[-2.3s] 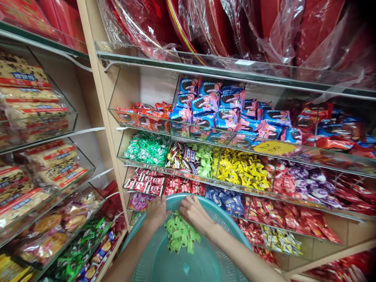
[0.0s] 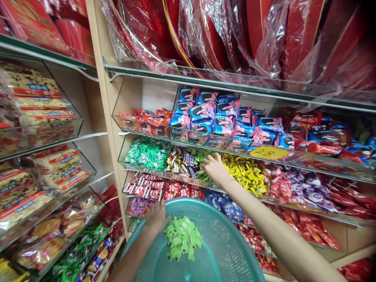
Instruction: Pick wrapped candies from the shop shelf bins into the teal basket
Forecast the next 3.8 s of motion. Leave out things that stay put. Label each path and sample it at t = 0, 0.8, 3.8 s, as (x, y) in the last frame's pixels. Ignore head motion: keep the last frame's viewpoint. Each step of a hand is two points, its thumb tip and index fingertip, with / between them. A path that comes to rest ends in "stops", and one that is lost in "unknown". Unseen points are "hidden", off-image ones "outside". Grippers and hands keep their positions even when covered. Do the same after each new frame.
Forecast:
teal plastic basket: (191, 247) (188, 249) (198, 228)
left hand: (169, 215)/(164, 205) (169, 216)/(164, 205) (209, 161)/(209, 158)
right hand: (205, 166)/(205, 169) (187, 215)/(188, 217) (211, 220)/(213, 208)

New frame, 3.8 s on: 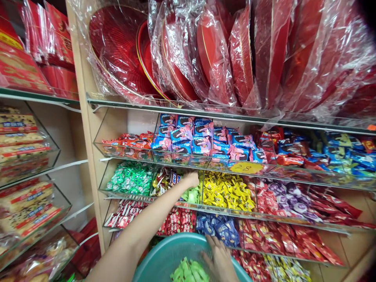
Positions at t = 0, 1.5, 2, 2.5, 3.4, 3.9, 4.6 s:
teal plastic basket: (191, 264) (190, 256) (192, 252) (192, 256) (187, 260) (193, 255) (191, 277)
right hand: (205, 251)/(206, 235) (207, 250)/(209, 234) (212, 252)/(212, 236) (211, 252)/(212, 237) (202, 247)/(204, 232) (210, 251)/(211, 234) (197, 243)/(197, 227)

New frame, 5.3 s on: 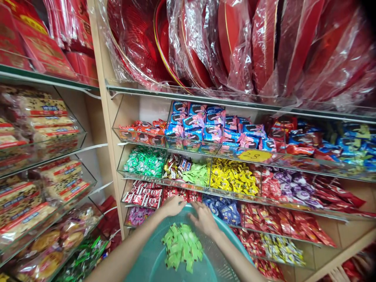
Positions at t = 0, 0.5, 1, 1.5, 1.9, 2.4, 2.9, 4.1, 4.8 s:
teal plastic basket: (188, 249) (192, 253) (190, 251) (189, 253) (190, 257) (188, 252) (190, 246) (188, 246) (187, 256)
light green wrapped candy: hidden hidden (198, 178) (185, 201) (182, 228) hidden hidden hidden hidden
light green wrapped candy: hidden hidden hidden hidden hidden hidden hidden (195, 168) (178, 221)
right hand: (190, 214)/(190, 202) (201, 182)/(199, 177) (198, 178)/(197, 181) (190, 196)/(188, 199) (183, 219)/(184, 223) (185, 208)/(186, 213) (189, 181)/(188, 179) (193, 172)/(192, 173) (186, 219)/(184, 223)

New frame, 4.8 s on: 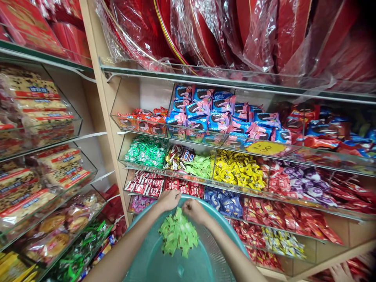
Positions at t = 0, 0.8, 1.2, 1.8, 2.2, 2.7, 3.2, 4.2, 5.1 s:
teal plastic basket: (187, 245) (187, 238) (188, 235) (187, 235) (185, 239) (185, 245) (185, 237) (185, 233) (184, 245)
light green wrapped candy: hidden hidden hidden hidden (198, 173) (184, 218) hidden hidden hidden
left hand: (181, 194)/(181, 198) (180, 193)/(180, 198) (179, 193)/(179, 198) (177, 192)/(177, 197) (177, 191)/(177, 196) (176, 195)/(177, 200) (176, 195)/(176, 199) (173, 192)/(173, 197) (176, 195)/(176, 199)
right hand: (186, 210)/(185, 213) (189, 183)/(188, 186) (189, 165)/(189, 163) (188, 159)/(188, 161) (190, 171)/(186, 170) (188, 217)/(189, 223) (186, 205)/(186, 206) (199, 159)/(199, 162) (188, 213)/(187, 217)

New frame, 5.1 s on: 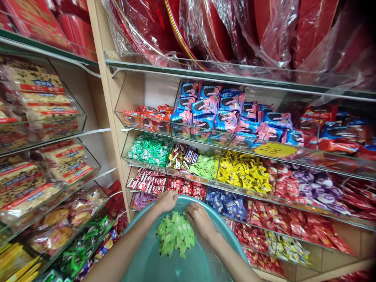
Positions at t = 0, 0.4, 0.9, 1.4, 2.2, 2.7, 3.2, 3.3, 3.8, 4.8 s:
teal plastic basket: (184, 245) (188, 243) (188, 236) (186, 233) (189, 236) (191, 247) (188, 243) (189, 242) (190, 238) (186, 242)
light green wrapped candy: hidden hidden hidden hidden (204, 165) (191, 198) hidden hidden hidden hidden
right hand: (189, 213)/(188, 217) (186, 222)/(186, 223) (196, 179)/(193, 178) (195, 171)/(197, 172) (202, 163)/(202, 166) (199, 195)/(198, 198) (192, 203)/(189, 202) (192, 193)/(190, 192) (199, 163)/(198, 165) (195, 214)/(193, 217)

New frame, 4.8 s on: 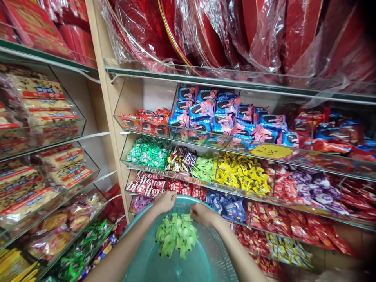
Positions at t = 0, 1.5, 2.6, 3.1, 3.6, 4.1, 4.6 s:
teal plastic basket: (186, 245) (185, 239) (184, 245) (183, 251) (183, 253) (183, 254) (187, 247)
light green wrapped candy: hidden (208, 170) (196, 177) (177, 215) hidden hidden hidden
right hand: (194, 216)/(192, 219) (209, 171)/(206, 170) (202, 177)/(200, 178) (177, 213)/(184, 217) (181, 209)/(189, 216) (176, 210)/(185, 221) (197, 177)/(196, 178)

